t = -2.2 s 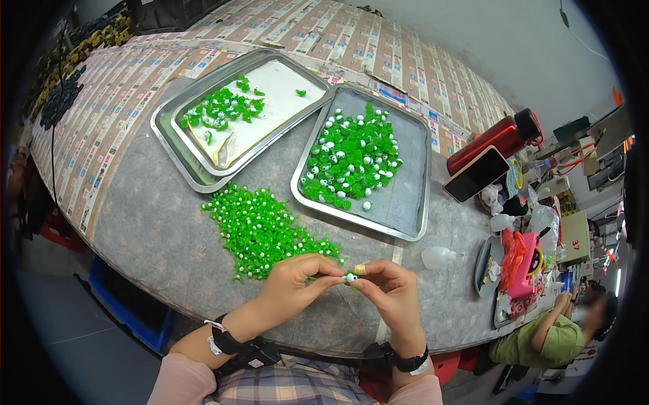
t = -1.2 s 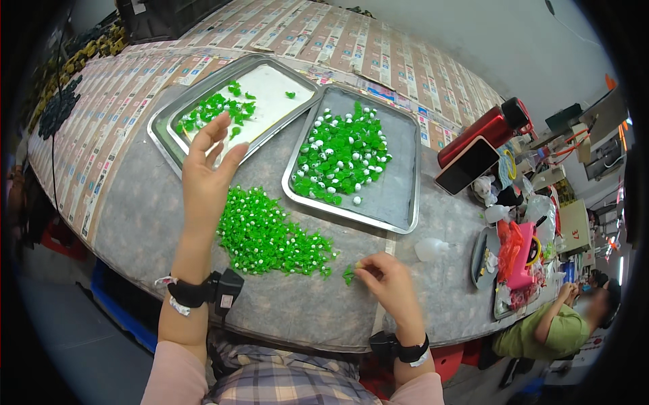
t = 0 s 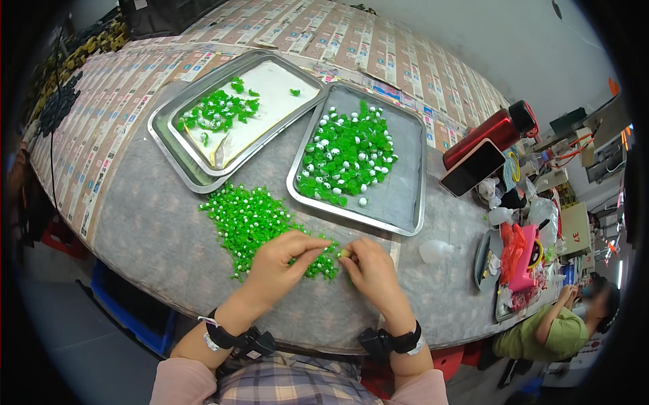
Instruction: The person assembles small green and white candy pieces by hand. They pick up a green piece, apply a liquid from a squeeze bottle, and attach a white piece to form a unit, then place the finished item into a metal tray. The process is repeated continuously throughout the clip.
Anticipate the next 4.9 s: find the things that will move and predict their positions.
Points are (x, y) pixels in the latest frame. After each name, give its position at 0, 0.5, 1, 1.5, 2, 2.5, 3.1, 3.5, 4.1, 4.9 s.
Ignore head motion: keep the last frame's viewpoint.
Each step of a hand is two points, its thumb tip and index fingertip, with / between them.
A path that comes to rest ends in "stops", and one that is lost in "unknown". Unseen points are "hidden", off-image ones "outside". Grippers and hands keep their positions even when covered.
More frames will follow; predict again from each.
translucent squeeze bottle: (435, 251) (435, 251) (453, 252) (408, 276) (395, 273) (410, 274) (412, 272) (442, 246) (436, 252) (436, 252)
small green piece: (342, 253) (345, 270) (338, 263) (334, 260) (335, 260) (338, 261) (334, 261) (333, 258) (332, 258) (340, 271)
white and green round piece: (362, 201) (362, 201) (362, 201) (362, 201) (362, 201) (362, 201) (362, 201) (362, 201) (364, 199) (348, 268)
left hand: (321, 255)/(326, 241) (337, 270)/(345, 265) (330, 262)/(340, 254) (325, 261)/(327, 259) (326, 261)/(330, 259) (327, 263)/(330, 261) (326, 263)/(328, 255) (326, 258)/(326, 252) (325, 256)/(326, 252) (332, 275)/(336, 267)
right hand: (346, 261)/(351, 255) (463, 264)/(480, 257) (439, 256)/(451, 240) (404, 295)/(424, 260) (375, 290)/(411, 257) (406, 288)/(427, 261) (416, 284)/(432, 252) (437, 250)/(448, 236) (368, 202)/(370, 193) (352, 275)/(351, 256)

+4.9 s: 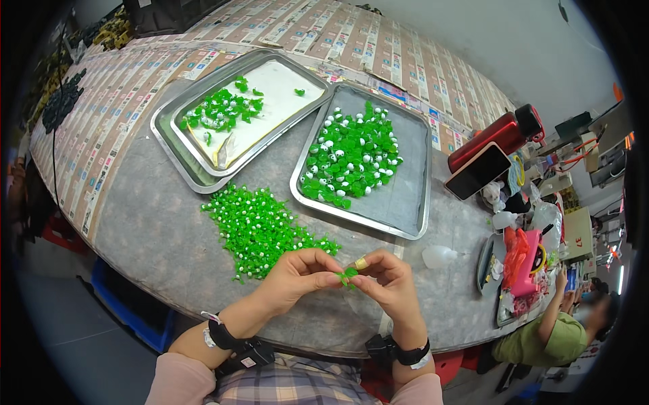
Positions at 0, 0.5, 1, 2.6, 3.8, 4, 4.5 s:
translucent squeeze bottle: (438, 257) (438, 257) (438, 257) (438, 257) (410, 291) (403, 288) (408, 285)
small green piece: (352, 287) (352, 287) (352, 287) (348, 288) (340, 270) stops
left hand: (335, 279)/(339, 271) (332, 272)/(336, 266) (332, 269)/(334, 265) (345, 296)/(352, 281) (331, 271)/(336, 268) stops
right hand: (355, 279)/(354, 260) (352, 281)/(352, 265) (353, 276)/(358, 262) (422, 283)/(433, 277) (392, 310)/(430, 271) (375, 305)/(416, 270) (386, 298)/(423, 265)

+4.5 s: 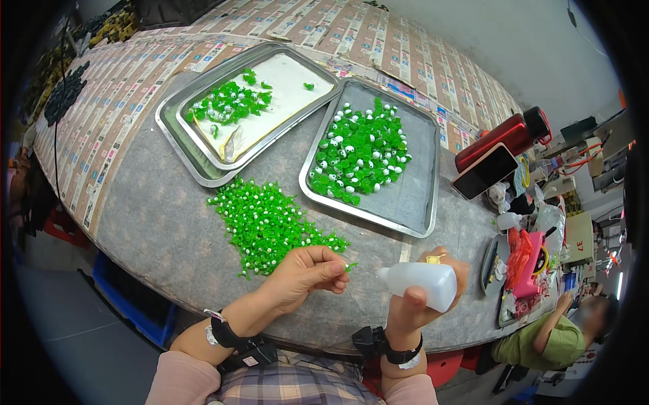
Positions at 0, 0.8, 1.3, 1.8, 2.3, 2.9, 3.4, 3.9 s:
translucent squeeze bottle: (420, 283) (415, 282) (456, 247) (451, 253) (446, 259) stops
white and green round piece: hidden hidden hidden hidden (366, 242) (357, 272) (358, 278) (359, 272)
right hand: (399, 296)/(434, 264) (398, 298)/(430, 263) (447, 254)/(460, 242) (405, 210)/(410, 195) (371, 251)/(377, 238) (357, 280)/(360, 261) (358, 285)/(364, 269) (361, 280)/(368, 266)

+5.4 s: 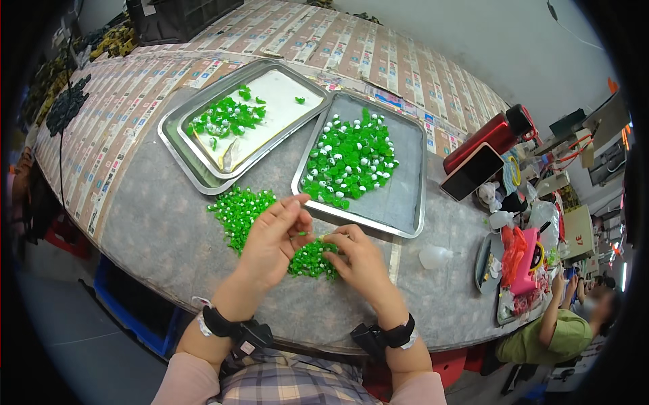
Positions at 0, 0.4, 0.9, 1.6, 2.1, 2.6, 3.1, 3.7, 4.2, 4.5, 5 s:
translucent squeeze bottle: (435, 257) (435, 257) (435, 257) (436, 258) (445, 254) (403, 268) (407, 266) (408, 268) (438, 262) (446, 244) (440, 244)
small green piece: hidden hidden (350, 258) (340, 260) (339, 257) (339, 258) (339, 258) (339, 259) (337, 258) (334, 254) (332, 254)
left hand: (289, 205)/(301, 198) (315, 237)/(325, 235) (332, 256)/(340, 254) (330, 256)/(341, 250) (329, 256)/(335, 251) (328, 256)/(333, 256) (328, 256)/(331, 258) (329, 260)/(333, 254) (328, 259)/(332, 252) (327, 255)/(329, 249) (323, 251)/(325, 248)
right hand: (332, 255)/(332, 242) (374, 256)/(376, 246) (360, 261)/(363, 255) (431, 261)/(449, 245) (447, 266)/(460, 238) (378, 285)/(414, 254) (389, 279)/(420, 250) (403, 282)/(423, 256) (435, 263)/(451, 246) (441, 248)/(454, 235) (396, 213)/(406, 204)

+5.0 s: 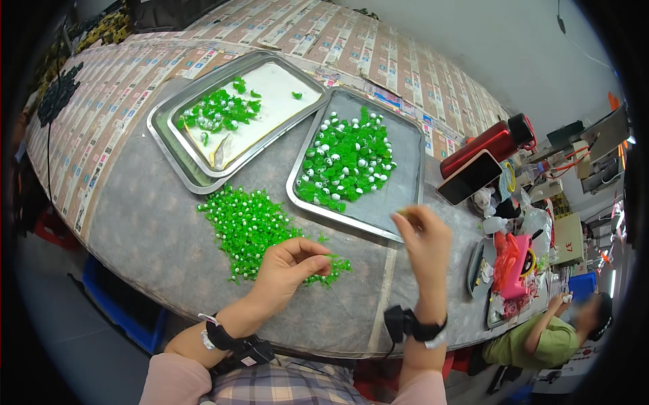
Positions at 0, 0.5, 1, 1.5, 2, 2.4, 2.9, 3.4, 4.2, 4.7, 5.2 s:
translucent squeeze bottle: (440, 253) (434, 254) (434, 254) (434, 254) (434, 254) (434, 254) (434, 254) (434, 254) (436, 271) (406, 278) (411, 275)
white and green round piece: hidden (366, 216) (357, 261) (346, 266) (344, 267) (250, 131) (267, 114) stops
small green piece: hidden hidden hidden hidden hidden hidden (351, 264) (338, 262) stops
left hand: (324, 257)/(325, 253) (324, 260)/(329, 255) (328, 260)/(332, 256) (331, 268)/(334, 262) (334, 273)/(330, 268) (250, 149)/(256, 141) (341, 268)/(348, 254) (328, 261)/(338, 256) (328, 264)/(330, 259) stops
right hand: (398, 220)/(408, 211) (366, 217)/(368, 210) (357, 267)/(360, 251) (348, 272)/(349, 256) (348, 270)/(343, 256) (368, 259)/(371, 247) (359, 273)/(364, 268) (454, 263)/(475, 254) (433, 289)/(451, 257) (382, 297)/(419, 262) (399, 290)/(425, 259)

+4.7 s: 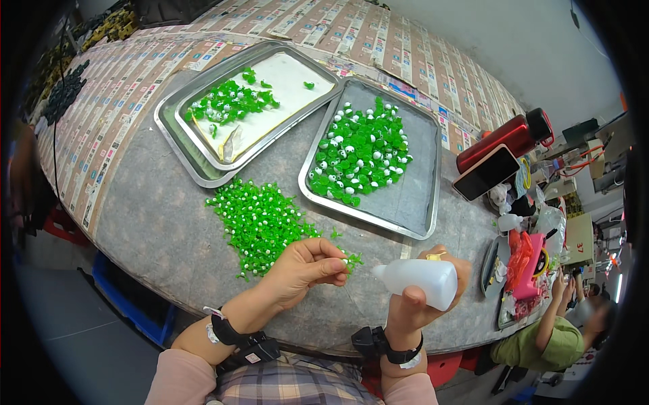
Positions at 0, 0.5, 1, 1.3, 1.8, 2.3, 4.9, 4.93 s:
translucent squeeze bottle: (420, 280) (425, 276) (426, 281) (419, 275) (471, 246) (451, 261) stops
small green piece: (349, 262) (349, 263) (350, 262) (349, 262) (343, 257) (343, 256) (332, 220) (332, 220)
left hand: (340, 261)/(339, 259) (340, 261)/(340, 261) (341, 262)/(343, 256) (341, 265)/(341, 256) (337, 256)/(336, 250) (335, 256)/(335, 250) (323, 224)/(323, 221) (312, 204)/(315, 201)
right hand: (394, 301)/(434, 263) (412, 294)/(441, 259) (423, 297)/(441, 265) (403, 290)/(432, 256) (466, 251)/(476, 241) (452, 240)/(462, 229) (381, 248)/(380, 241) (386, 245)/(387, 239)

